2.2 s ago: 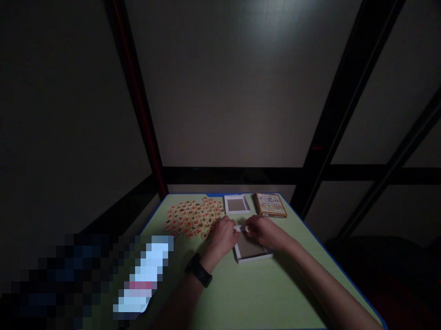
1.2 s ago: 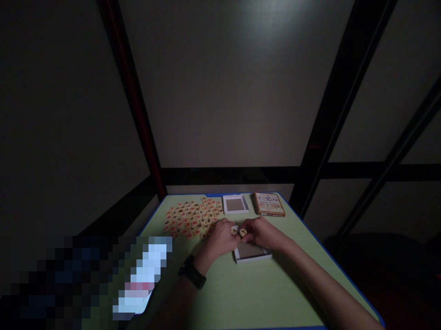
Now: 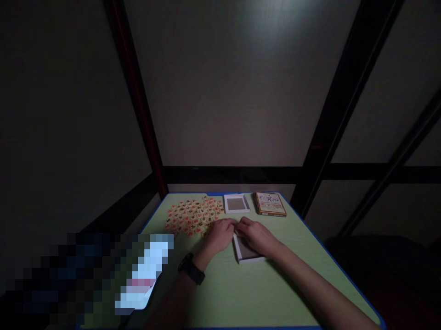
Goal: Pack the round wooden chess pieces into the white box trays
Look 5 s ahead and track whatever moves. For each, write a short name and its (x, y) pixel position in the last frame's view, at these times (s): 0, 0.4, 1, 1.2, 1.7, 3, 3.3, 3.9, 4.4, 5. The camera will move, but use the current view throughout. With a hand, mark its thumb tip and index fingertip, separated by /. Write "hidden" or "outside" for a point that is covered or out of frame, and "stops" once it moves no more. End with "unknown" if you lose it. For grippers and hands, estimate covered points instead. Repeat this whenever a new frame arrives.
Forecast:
left hand: (230, 225)/(238, 228) (231, 224)/(238, 224) (231, 226)/(239, 228) (233, 228)/(239, 230) (232, 228)/(238, 228) (185, 227)/(189, 226) (186, 227)/(190, 228) (234, 229)/(232, 234) (239, 243)/(229, 246) (238, 248)/(233, 248)
right hand: (241, 232)/(234, 231) (241, 233)/(234, 230) (241, 235)/(232, 228) (242, 236)/(232, 230) (242, 235)/(232, 228) (248, 222)/(249, 229) (248, 222)/(248, 229) (250, 215)/(248, 219) (239, 210)/(238, 214) (221, 202)/(220, 206)

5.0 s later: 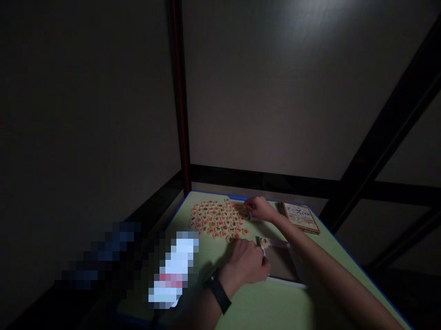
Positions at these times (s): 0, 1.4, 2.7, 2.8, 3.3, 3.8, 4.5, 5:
round wooden chess piece: hidden hidden hidden hidden hidden (274, 228) (274, 250) (270, 246)
left hand: (265, 261)/(257, 259) (266, 257)/(258, 259) (267, 261)/(259, 261) (266, 264)/(259, 263) (266, 265)/(259, 262) (265, 256)/(259, 255) (259, 253)/(257, 254) (259, 254)/(256, 254)
right hand: (246, 208)/(244, 211) (226, 213)/(222, 211) (215, 207)/(212, 207) (215, 207)/(211, 208) (213, 204)/(209, 200) (268, 227)/(262, 228) (284, 249)/(277, 249) (271, 246)/(274, 246)

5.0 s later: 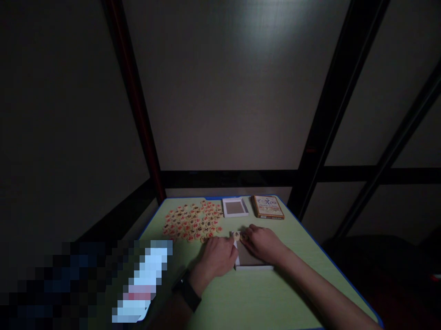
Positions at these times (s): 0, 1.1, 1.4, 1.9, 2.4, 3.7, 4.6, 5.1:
round wooden chess piece: hidden hidden (251, 247) (250, 247) (243, 237) stops
left hand: (232, 247)/(231, 249) (234, 247)/(232, 248) (233, 247)/(232, 249) (233, 247)/(232, 248) (233, 247)/(232, 249) (232, 247)/(231, 249) (183, 211)/(185, 213) (193, 218)/(197, 215)
right hand: (243, 238)/(247, 237) (251, 252)/(253, 247) (258, 248)/(255, 249) (257, 248)/(255, 249) (244, 238)/(248, 239) (249, 242)/(244, 233) (252, 225)/(246, 222) (250, 227)/(244, 225)

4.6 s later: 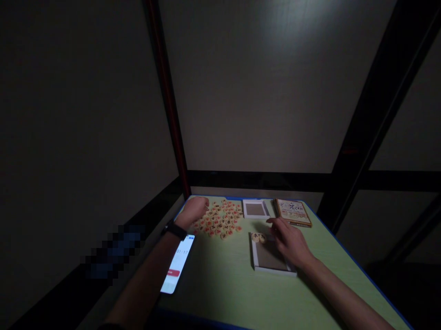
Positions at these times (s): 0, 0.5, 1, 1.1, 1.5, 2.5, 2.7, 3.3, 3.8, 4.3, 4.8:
round wooden chess piece: hidden hidden hidden hidden hidden hidden hidden (260, 232) (259, 250) (260, 248) (257, 244)
round wooden chess piece: hidden hidden hidden hidden hidden hidden (243, 213) (264, 232) (269, 228) (273, 227) (270, 231)
left hand: (205, 208)/(208, 210) (214, 215)/(218, 213) (215, 215)/(218, 213) (215, 213)/(218, 212) (218, 209)/(219, 208) (220, 209)/(222, 209) (240, 215)/(240, 215) (263, 238)/(259, 229) (257, 253)/(262, 250) (260, 254)/(257, 239) (255, 248)/(254, 237)
right hand: (273, 229)/(266, 225) (271, 230)/(264, 227) (270, 232)/(263, 229) (270, 232)/(263, 229) (270, 233)/(263, 230) (269, 233)/(262, 231) (266, 232)/(260, 224) (265, 236)/(259, 226) (270, 231)/(270, 231) (272, 230)/(274, 229) (268, 235)/(270, 233)

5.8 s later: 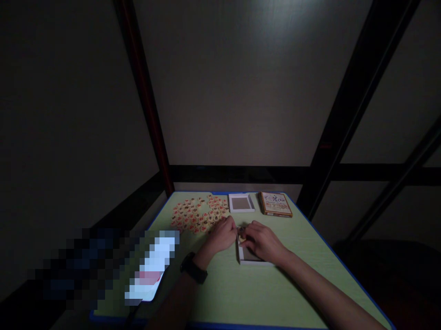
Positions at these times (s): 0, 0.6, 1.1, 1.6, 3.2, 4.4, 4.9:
right hand: (239, 242)/(244, 242) (257, 240)/(253, 233) (254, 237)/(252, 233) (251, 235)/(251, 233) (253, 211)/(252, 211) (232, 195)/(225, 198) (229, 202)/(223, 205)

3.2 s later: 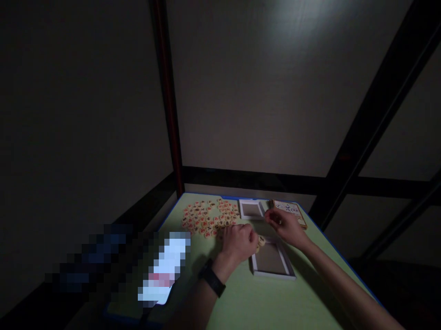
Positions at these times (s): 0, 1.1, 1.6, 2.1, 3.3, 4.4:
round wooden chess piece: hidden (236, 213) (236, 213) (237, 215) (265, 253) (263, 249)
right hand: (267, 219)/(265, 219) (243, 200)/(236, 203) (239, 207)/(234, 210) (238, 215)/(238, 217) (271, 257)/(266, 255) (271, 254)/(267, 253)

